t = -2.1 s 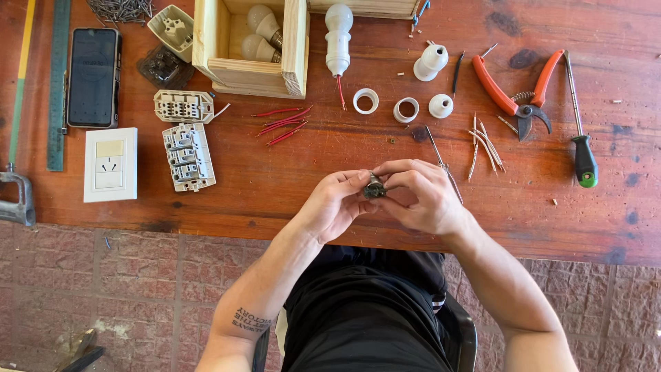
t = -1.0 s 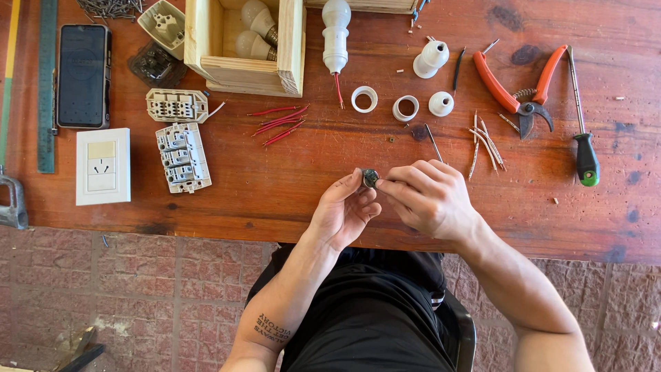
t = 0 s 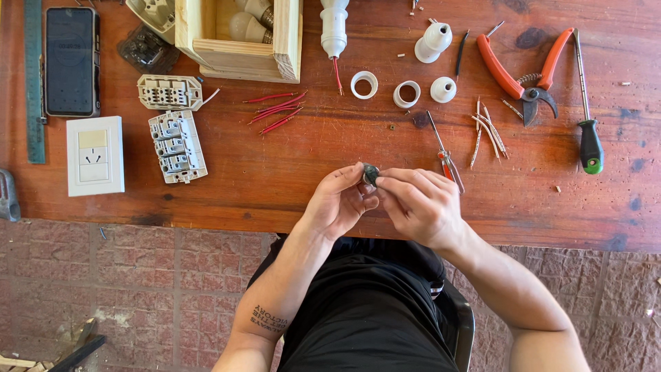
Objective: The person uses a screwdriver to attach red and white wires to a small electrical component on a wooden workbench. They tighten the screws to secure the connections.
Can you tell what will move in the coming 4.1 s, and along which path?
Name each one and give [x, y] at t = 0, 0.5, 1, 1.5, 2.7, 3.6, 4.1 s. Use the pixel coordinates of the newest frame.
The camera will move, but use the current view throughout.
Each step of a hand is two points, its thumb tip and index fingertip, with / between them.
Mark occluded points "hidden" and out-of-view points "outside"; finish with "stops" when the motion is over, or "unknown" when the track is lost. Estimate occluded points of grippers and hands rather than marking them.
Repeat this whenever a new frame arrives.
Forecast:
small round black and metal lamp socket core: [371, 174] [351, 131] [334, 177] [352, 209] [375, 194] [365, 195] [364, 190]
small red-handled screwdriver: [445, 155] [445, 155] [445, 155] [445, 155] [445, 155] [441, 158] [426, 212]
left hand: [361, 164]/[367, 174] [354, 131]/[349, 145] [317, 173]/[337, 170] [335, 201]/[359, 208] [364, 187]/[377, 194] [350, 190]/[367, 197] [351, 186]/[367, 193]
right hand: [378, 189]/[376, 185] [382, 149]/[373, 131] [373, 159]/[373, 147] [375, 164]/[382, 160] [391, 203]/[395, 199] [438, 172]/[450, 157] [441, 226]/[440, 208]

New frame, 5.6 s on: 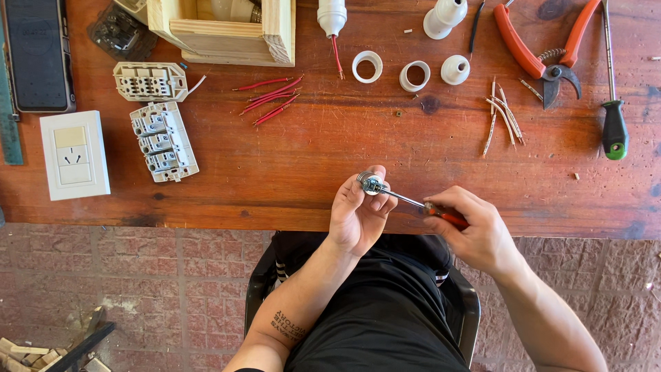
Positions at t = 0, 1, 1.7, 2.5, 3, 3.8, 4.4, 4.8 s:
small round black and metal lamp socket core: [371, 184] [373, 186] [372, 183] [375, 187] [377, 185] [397, 187] [389, 155] [383, 149]
small red-handled screwdriver: [424, 207] [431, 206] [431, 198] [438, 197] [435, 196] [450, 196] [441, 167] [439, 153]
left hand: [359, 184]/[367, 186] [360, 186]/[366, 194] [358, 186]/[365, 192] [364, 188]/[368, 195] [366, 188]/[370, 193] [386, 190]/[394, 167] [390, 164]/[399, 140] [388, 162]/[387, 142]
right hand: [424, 219]/[426, 201] [431, 222]/[445, 195] [434, 211]/[441, 189] [441, 216]/[447, 186] [445, 199]/[436, 193] [445, 208]/[442, 190] [441, 177]/[440, 158] [444, 160]/[445, 148]

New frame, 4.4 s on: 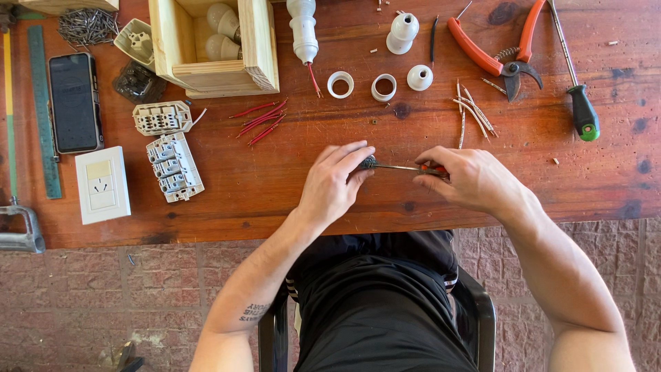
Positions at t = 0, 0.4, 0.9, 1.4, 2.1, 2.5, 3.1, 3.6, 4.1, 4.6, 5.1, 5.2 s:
small red-handled screwdriver: [419, 169] [413, 156] [415, 160] [430, 155] [421, 139] [412, 137] [395, 129] stops
short red wire: hidden hidden hidden hidden hidden hidden [278, 118] [396, 106] [379, 111] [371, 113] [389, 154] [387, 159]
left hand: [370, 170]/[375, 148] [370, 169]/[367, 152] [371, 169]/[368, 148] [371, 169]/[365, 147] [323, 151]/[325, 142] [259, 147]/[258, 142] [269, 135]/[262, 135] [344, 91]/[342, 85] [364, 111]/[368, 106] [348, 115]/[350, 99] [362, 171]/[359, 151] [364, 172]/[358, 151]
right hand: [421, 178]/[419, 161] [417, 162]/[418, 151] [419, 174]/[420, 146] [434, 165]/[427, 145] [419, 150]/[425, 124] [405, 135]/[406, 122] [387, 134]/[387, 130] [406, 101]/[405, 97] [395, 112]/[395, 110] [383, 116]/[377, 110] [373, 159]/[374, 156] [374, 159]/[371, 158]

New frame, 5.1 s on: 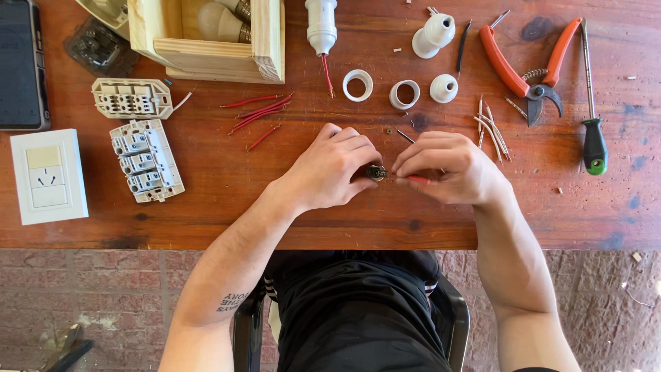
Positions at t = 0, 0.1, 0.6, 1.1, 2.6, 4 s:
short red wire: [415, 179] [411, 182] [412, 179] [410, 176] [401, 175] [386, 171]
left hand: [373, 186]/[373, 164] [374, 187]/[371, 164] [374, 187]/[371, 165] [372, 187]/[372, 164] [372, 187]/[372, 164] [386, 179]/[385, 178]
right hand: [396, 181]/[398, 178] [395, 180]/[393, 179] [396, 181]/[391, 178] [395, 176]/[391, 175] [385, 173]/[384, 171] [387, 169]/[392, 167]

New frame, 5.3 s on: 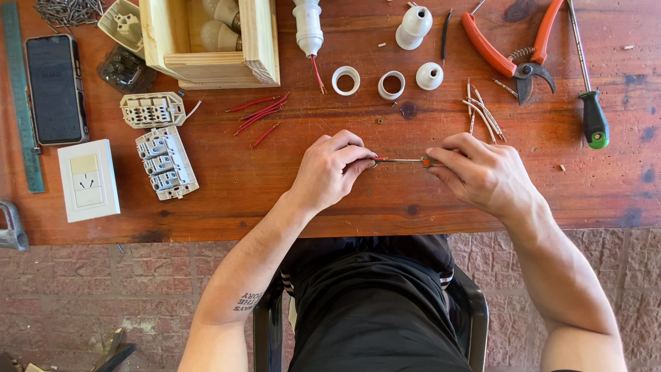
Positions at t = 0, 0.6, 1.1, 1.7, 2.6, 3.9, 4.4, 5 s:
small red-handled screwdriver: [422, 161] [424, 157] [424, 160] [426, 161] [420, 164] [419, 161] [414, 168] [400, 161]
right hand: [435, 168]/[433, 156] [432, 166]/[432, 150] [437, 173]/[434, 148] [433, 173]/[433, 153] [425, 166]/[427, 161] [424, 169]/[424, 154] [415, 162]/[438, 188] [412, 162]/[412, 155]

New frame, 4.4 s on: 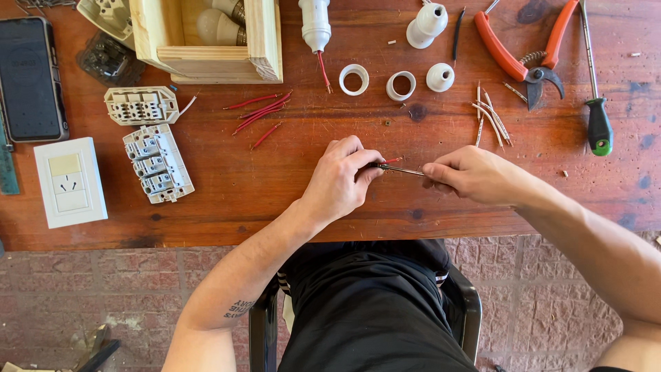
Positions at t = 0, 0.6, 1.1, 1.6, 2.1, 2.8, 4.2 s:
small round black and metal lamp socket core: [374, 165] [373, 166] [372, 167] [375, 167] [372, 166] [381, 163] [382, 134]
small red-handled screwdriver: [421, 174] [409, 167] [398, 167] [439, 177] [395, 168] [459, 168] [444, 136]
short red wire: [390, 160] [384, 162] [388, 161] [391, 162] [385, 160] hidden [395, 133]
left hand: [381, 171]/[381, 163] [379, 172]/[379, 164] [379, 172]/[379, 165] [381, 172]/[381, 166] [378, 171]/[379, 163] [383, 169]/[379, 159] [387, 140]/[384, 130]
right hand: [423, 168]/[445, 195] [421, 168]/[421, 161] [408, 159]/[434, 182] [398, 163]/[421, 186] [423, 171]/[414, 171] [422, 148]/[415, 156] [459, 146]/[453, 129]

